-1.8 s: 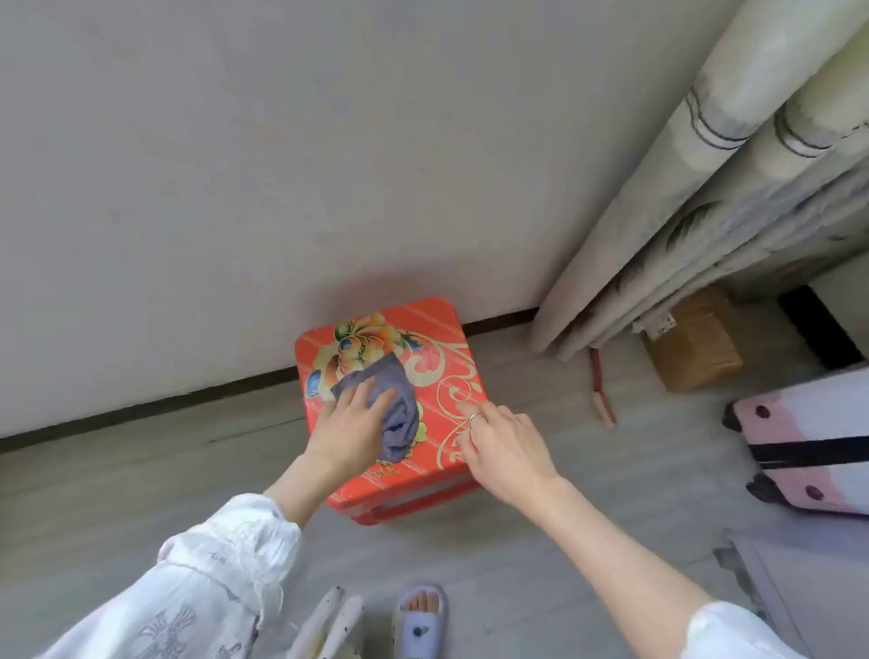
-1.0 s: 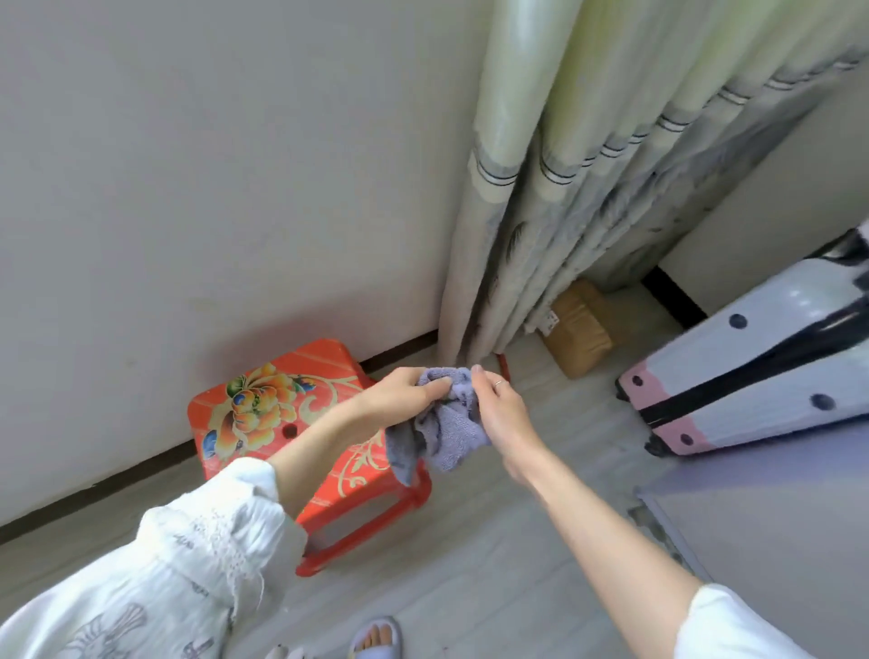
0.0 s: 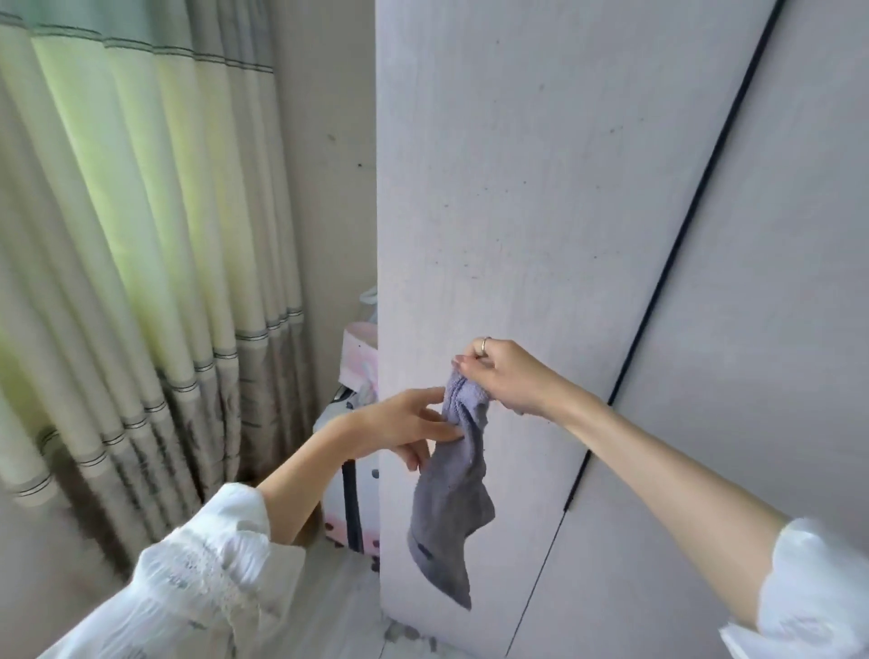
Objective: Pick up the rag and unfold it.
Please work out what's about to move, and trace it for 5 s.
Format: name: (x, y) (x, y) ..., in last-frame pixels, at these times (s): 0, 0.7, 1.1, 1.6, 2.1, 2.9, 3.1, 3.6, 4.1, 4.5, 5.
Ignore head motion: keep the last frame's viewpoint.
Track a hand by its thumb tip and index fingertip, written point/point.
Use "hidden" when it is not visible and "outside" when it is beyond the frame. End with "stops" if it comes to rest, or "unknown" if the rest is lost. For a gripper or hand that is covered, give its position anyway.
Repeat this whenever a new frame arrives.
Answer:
purple-gray rag: (452, 489) (473, 408) (445, 350) (435, 371) (437, 403) (474, 379) (478, 350) (476, 346) (448, 359) (469, 370) (497, 296)
left hand: (463, 432)/(469, 416) (470, 323)/(428, 324) (401, 277)/(386, 288) (370, 279)/(369, 282) (435, 296)/(441, 321) (447, 310)/(427, 312) (454, 319)/(457, 328) (449, 345)/(455, 313) (426, 315)/(437, 315) (453, 285)/(470, 295) (456, 277)/(493, 268)
right hand: (454, 354)/(462, 375) (541, 317)/(547, 317) (518, 293)/(536, 276) (496, 320)/(541, 313) (447, 324)/(440, 333) (496, 275)/(491, 268) (494, 253)/(491, 240) (502, 253)/(499, 241) (520, 345)/(486, 344) (467, 345)/(464, 306) (503, 263)/(502, 264)

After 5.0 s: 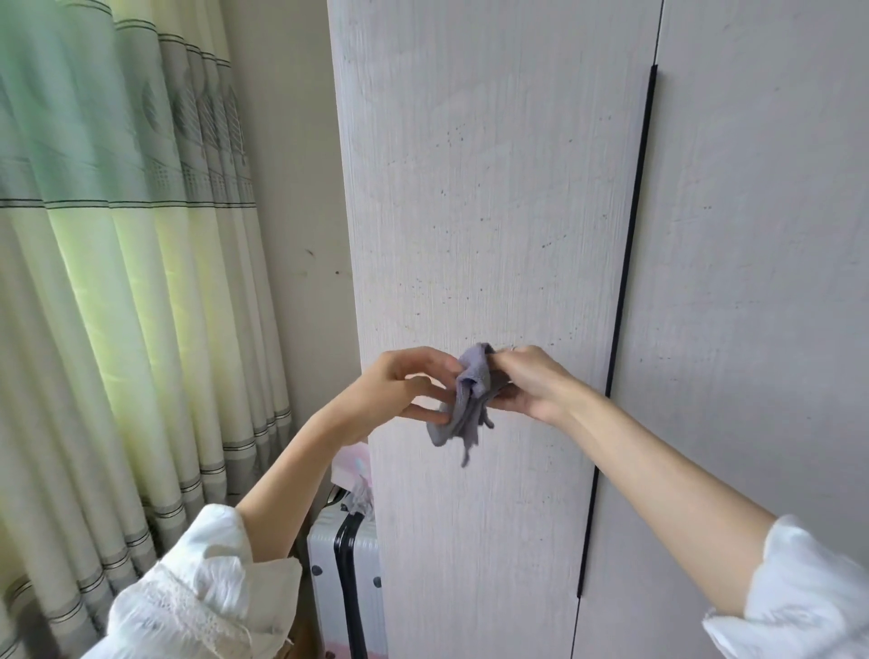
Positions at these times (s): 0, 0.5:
purple-gray rag: (468, 397) (488, 349)
left hand: (430, 386)/(461, 376) (479, 333)/(472, 322)
right hand: (470, 366)/(469, 367) (530, 264)/(510, 277)

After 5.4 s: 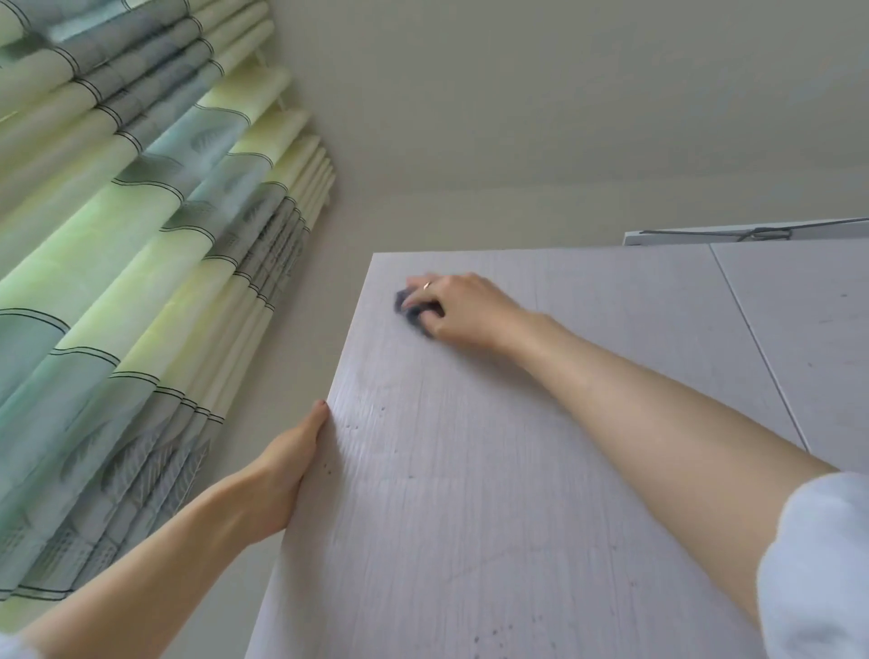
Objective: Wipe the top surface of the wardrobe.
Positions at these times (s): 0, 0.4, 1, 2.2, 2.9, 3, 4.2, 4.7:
purple-gray rag: (415, 307) (431, 357) (484, 337) (621, 274) (642, 328) (649, 360) (685, 413) (672, 362)
right hand: (425, 308)/(397, 306) (459, 351)/(440, 358) (525, 336)/(490, 349) (659, 286)/(621, 257) (683, 346)/(635, 317) (688, 379)/(641, 353) (713, 443)/(671, 408) (677, 371)/(660, 341)

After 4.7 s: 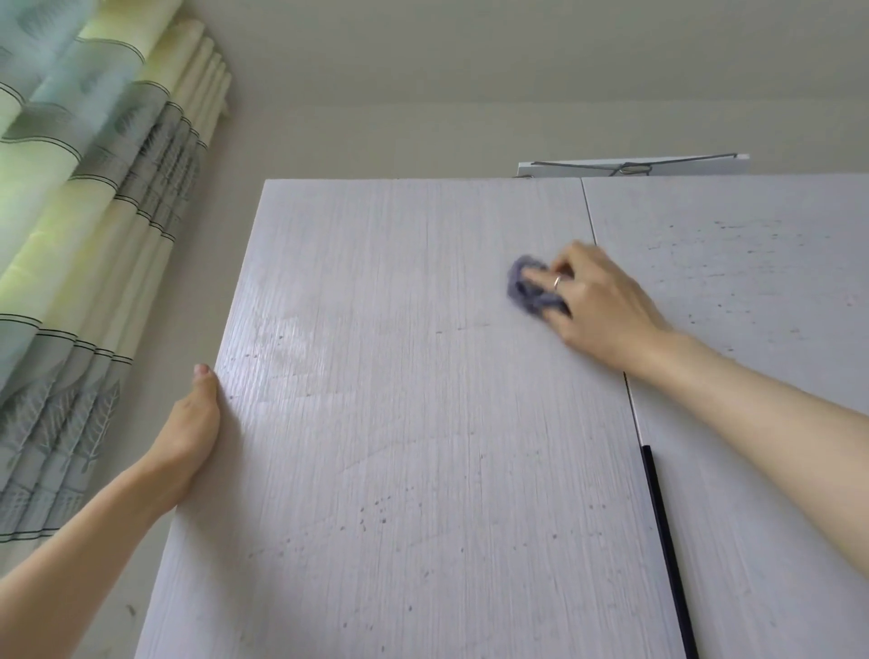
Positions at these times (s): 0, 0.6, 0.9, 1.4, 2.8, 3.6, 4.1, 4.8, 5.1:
purple-gray rag: (535, 285) (482, 238) (359, 332) (350, 314) (241, 247) (257, 357) (312, 332) (315, 458) (399, 329)
left hand: (206, 363)/(217, 393) (206, 362)/(221, 390) (203, 362)/(221, 386) (204, 364)/(235, 386) (225, 376)/(271, 393) (188, 430)/(254, 444) (196, 433)/(236, 462) (190, 440)/(234, 465) (189, 448)/(227, 473)
right hand: (537, 293)/(527, 268) (483, 241)/(487, 217) (366, 339)/(359, 322) (385, 341)/(356, 309) (230, 243)/(230, 249) (263, 372)/(235, 367) (316, 347)/(290, 329) (349, 482)/(309, 471) (410, 336)/(384, 291)

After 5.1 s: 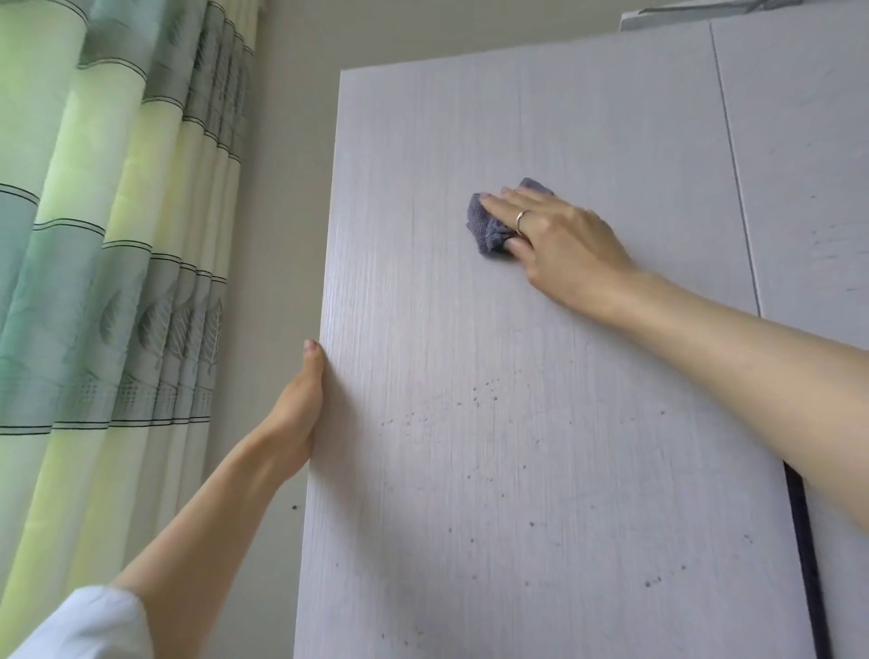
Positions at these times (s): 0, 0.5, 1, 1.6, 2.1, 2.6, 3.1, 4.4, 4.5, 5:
purple-gray rag: (498, 221) (547, 215) (597, 226) (613, 385) (684, 192) (677, 333) (659, 345) (657, 359) (632, 368) (545, 425)
left hand: (315, 341)/(343, 365) (311, 342)/(327, 368) (310, 348)/(326, 378) (309, 354)/(313, 377) (310, 352)/(320, 380) (311, 354)/(321, 381) (306, 357)/(317, 379) (309, 414)/(335, 427) (308, 417)/(339, 427) (312, 423)/(348, 436)
right hand: (510, 228)/(482, 181) (554, 220)/(539, 196) (595, 236)/(589, 204) (644, 393)/(622, 382) (697, 198)/(681, 166) (711, 367)/(695, 340) (717, 382)/(691, 347) (682, 373)/(660, 340) (647, 388)/(624, 354) (569, 437)/(553, 400)

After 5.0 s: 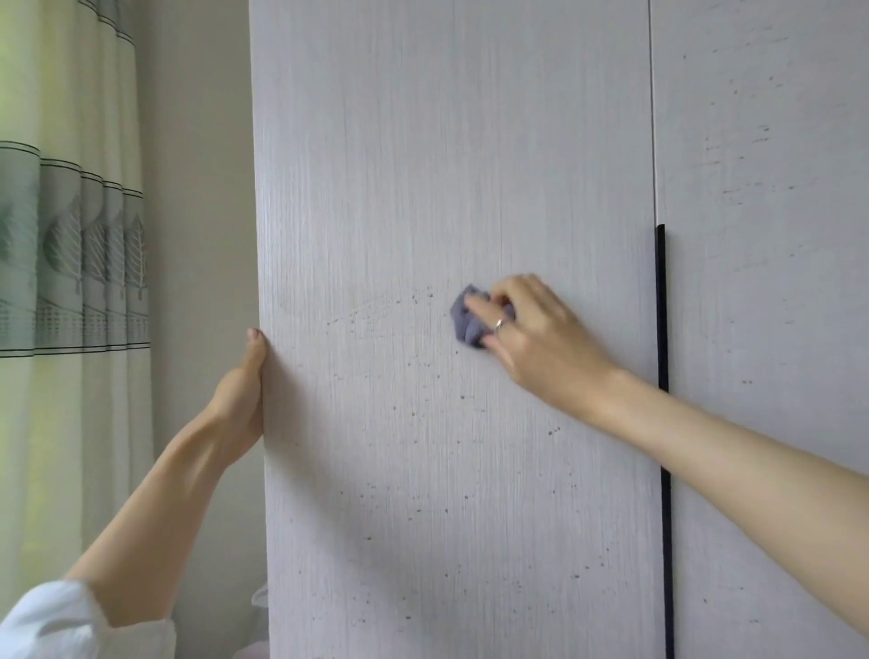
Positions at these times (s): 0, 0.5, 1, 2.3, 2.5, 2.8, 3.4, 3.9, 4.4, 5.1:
purple-gray rag: (474, 318) (423, 362) (387, 377) (277, 300) (274, 326) (273, 348) (284, 382) (290, 388) (337, 367) (420, 424)
left hand: (259, 329)/(297, 342) (261, 331)/(290, 350) (259, 334)/(294, 346) (268, 340)/(312, 334) (257, 338)/(307, 331) (287, 344)/(307, 350) (265, 352)/(315, 360) (269, 382)/(319, 388) (263, 384)/(300, 379) (257, 384)/(280, 382)
right hand: (494, 327)/(481, 296) (439, 358)/(422, 332) (418, 374)/(389, 355) (304, 318)/(291, 300) (298, 338)/(290, 322) (299, 362)/(284, 344) (311, 390)/(296, 370) (318, 395)/(307, 383) (349, 383)/(346, 362) (441, 427)/(432, 413)

